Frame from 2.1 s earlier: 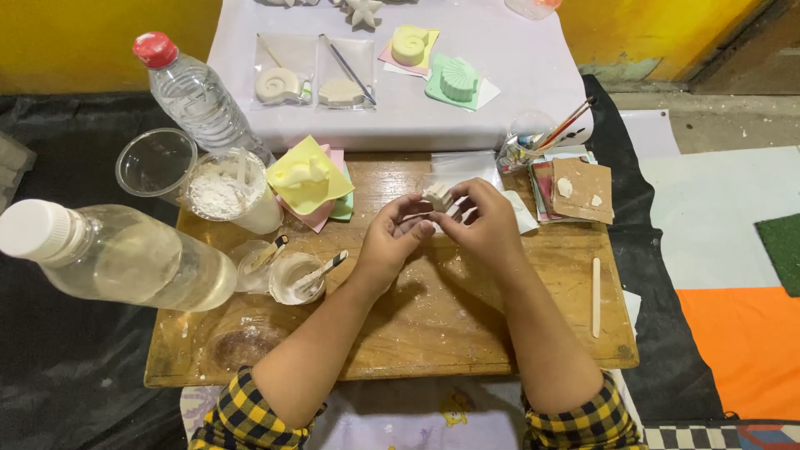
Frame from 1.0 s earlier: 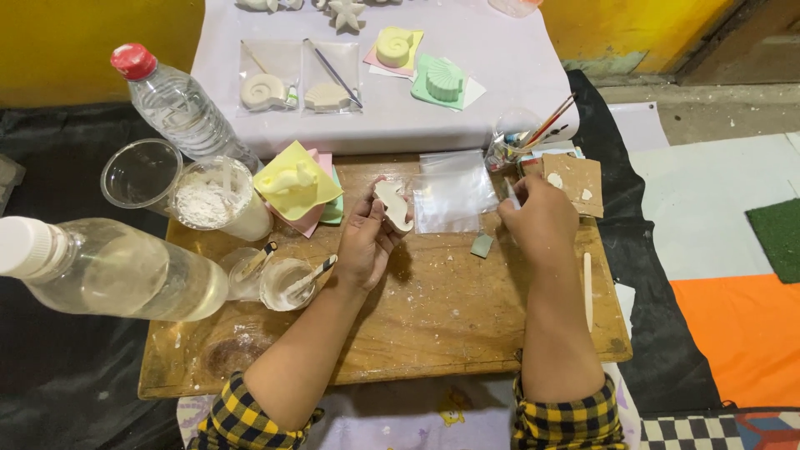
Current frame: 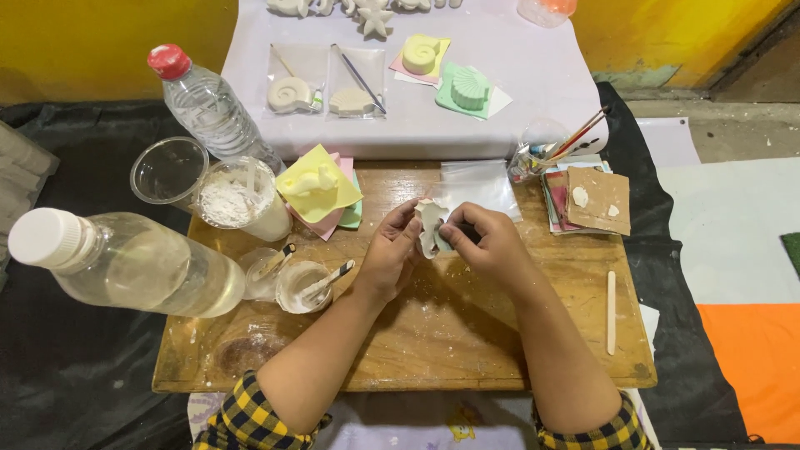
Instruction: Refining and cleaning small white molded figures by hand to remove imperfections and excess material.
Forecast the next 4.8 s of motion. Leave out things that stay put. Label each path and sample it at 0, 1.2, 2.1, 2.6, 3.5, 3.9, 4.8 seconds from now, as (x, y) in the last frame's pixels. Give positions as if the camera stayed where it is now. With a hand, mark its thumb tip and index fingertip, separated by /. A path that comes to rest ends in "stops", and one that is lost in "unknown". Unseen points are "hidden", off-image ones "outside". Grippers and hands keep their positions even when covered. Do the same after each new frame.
right hand: (444, 227)/(447, 238) (446, 228)/(458, 232) (448, 230)/(461, 235) (447, 235)/(460, 239) (449, 223)/(461, 231) (449, 225)/(464, 232) (444, 234)/(456, 238)

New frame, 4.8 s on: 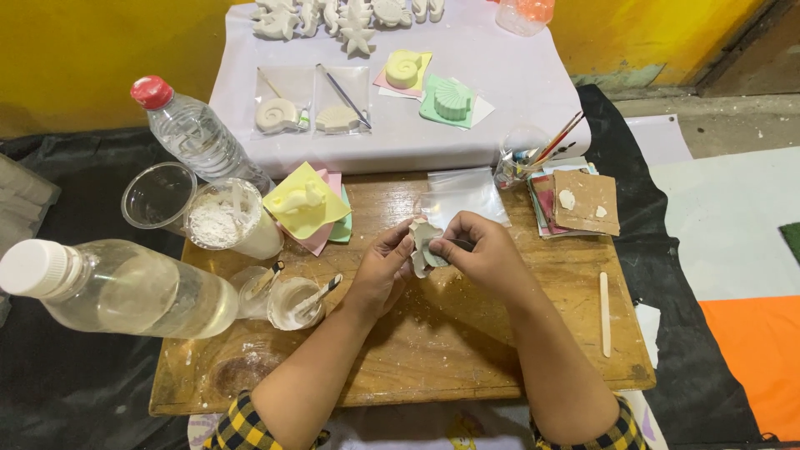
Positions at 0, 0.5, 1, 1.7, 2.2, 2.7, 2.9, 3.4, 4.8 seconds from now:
larger gray-green sandpaper piece: (436, 252) (478, 214) (459, 232) (460, 240) (453, 237) (458, 237) (454, 242) (456, 236) (442, 244)
right hand: (431, 243)/(443, 247) (484, 196)/(479, 209) (428, 236)/(434, 222) (431, 230)/(434, 225) (421, 240)/(430, 242) (432, 248)/(438, 250) (420, 252)/(431, 256) (432, 238)/(441, 248) (431, 241)/(441, 252)

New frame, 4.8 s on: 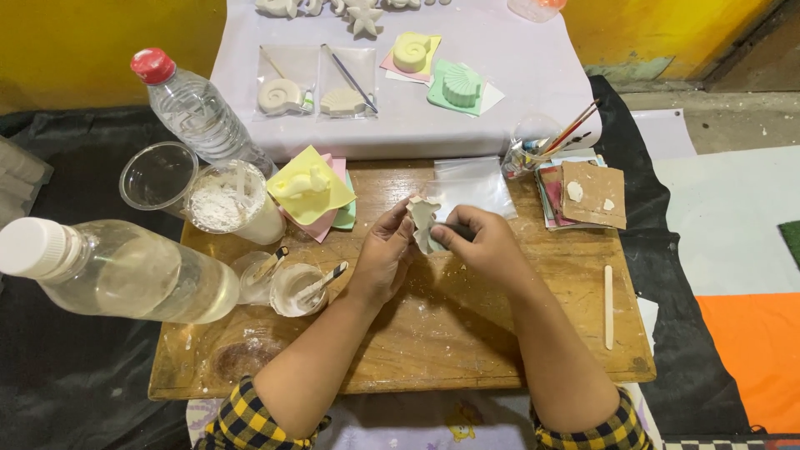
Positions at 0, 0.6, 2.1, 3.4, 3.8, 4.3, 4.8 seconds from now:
white plaster seahorse figure: (422, 224) (420, 223) (413, 217) (434, 236) stops
larger gray-green sandpaper piece: (448, 234) (445, 234) (440, 268) (447, 243) stops
left hand: (410, 218)/(413, 196) (407, 218)/(410, 197) (396, 211)/(401, 192) (427, 227)/(429, 204) (432, 228)/(435, 206) stops
right hand: (436, 231)/(446, 242) (432, 231)/(450, 231) (435, 262)/(425, 259) (437, 234)/(448, 231) (435, 228)/(447, 226) (436, 230)/(450, 229) (434, 237)/(449, 233)

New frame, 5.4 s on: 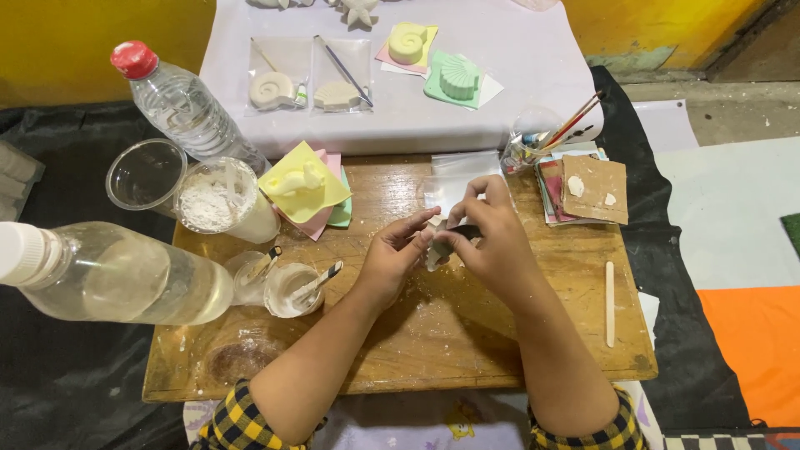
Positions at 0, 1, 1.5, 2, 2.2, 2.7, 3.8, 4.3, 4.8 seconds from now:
larger gray-green sandpaper piece: (454, 236) (462, 231) (464, 231) (468, 235) (466, 233) (469, 231) (489, 206) (448, 239) (449, 238)
right hand: (434, 231)/(454, 225) (444, 225)/(469, 219) (447, 225)/(472, 220) (449, 234)/(472, 226) (447, 227)/(472, 221) (449, 224)/(474, 221) (494, 193)/(506, 196) (444, 220)/(454, 214) (443, 226)/(458, 222)

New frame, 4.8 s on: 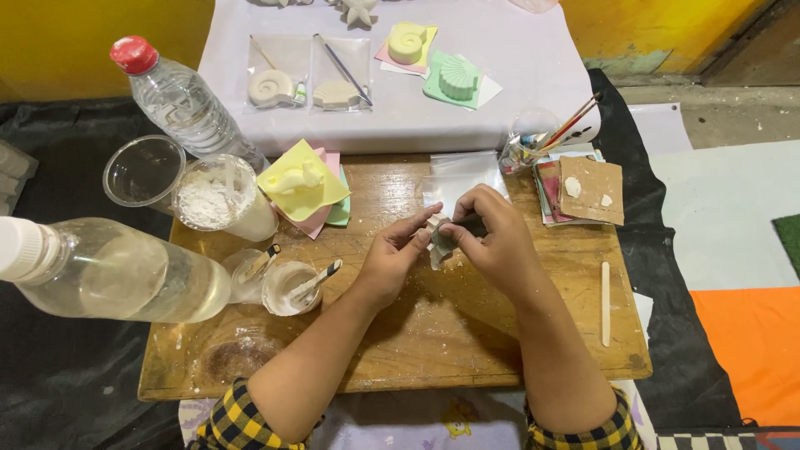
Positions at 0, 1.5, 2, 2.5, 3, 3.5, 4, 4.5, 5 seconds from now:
white plaster seahorse figure: (436, 239) (432, 235) (428, 232) (415, 224) (413, 223) (417, 212) (422, 224) (426, 227) (411, 222)
larger gray-green sandpaper piece: (448, 236) (460, 257) (470, 254) (457, 259) (450, 263) (467, 239) (450, 263) (459, 252) (446, 279)
left hand: (430, 232)/(438, 206) (419, 228)/(426, 206) (414, 225)/(423, 206) (401, 213)/(408, 197) (398, 213)/(407, 193) (413, 227)/(412, 201) (420, 230)/(416, 199) (412, 223)/(417, 199) (395, 211)/(404, 187)
right hand: (442, 224)/(457, 221) (465, 225)/(437, 207) (472, 216)/(449, 213) (461, 229)/(430, 213) (450, 243)/(422, 205) (468, 207)/(468, 216) (455, 233)/(426, 211) (461, 225)/(448, 220) (435, 253)/(417, 203)

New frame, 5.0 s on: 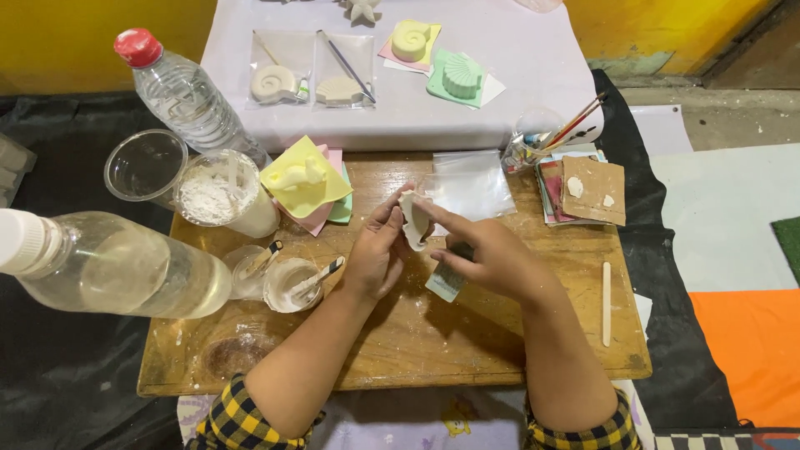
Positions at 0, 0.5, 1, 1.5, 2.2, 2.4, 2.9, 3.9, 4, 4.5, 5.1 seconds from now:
white plaster seahorse figure: (414, 220) (407, 217) (414, 216) (423, 224) (422, 218) (425, 221) (423, 223) (430, 227) stops
larger gray-green sandpaper piece: (449, 276) (445, 283) (452, 212) (455, 217) (437, 230) (437, 232) (433, 244) stops
left hand: (398, 208)/(408, 184) (389, 208)/(401, 181) (398, 210)/(405, 185) (409, 212)/(416, 191) (412, 213)/(413, 193) (415, 217)/(416, 195) (413, 213)/(416, 191) (421, 222)/(425, 202) (416, 216)/(422, 197) (421, 221)/(424, 200) (424, 224)/(429, 202)
right hand: (438, 251)/(421, 200) (439, 263)/(415, 243) (452, 224)/(460, 196) (458, 224)/(473, 214) (427, 225)/(441, 218) (430, 225)/(445, 221) (425, 236)/(436, 234) (429, 242)/(447, 239) (427, 250)/(446, 242) (428, 247)/(447, 241) (433, 239)/(448, 239)

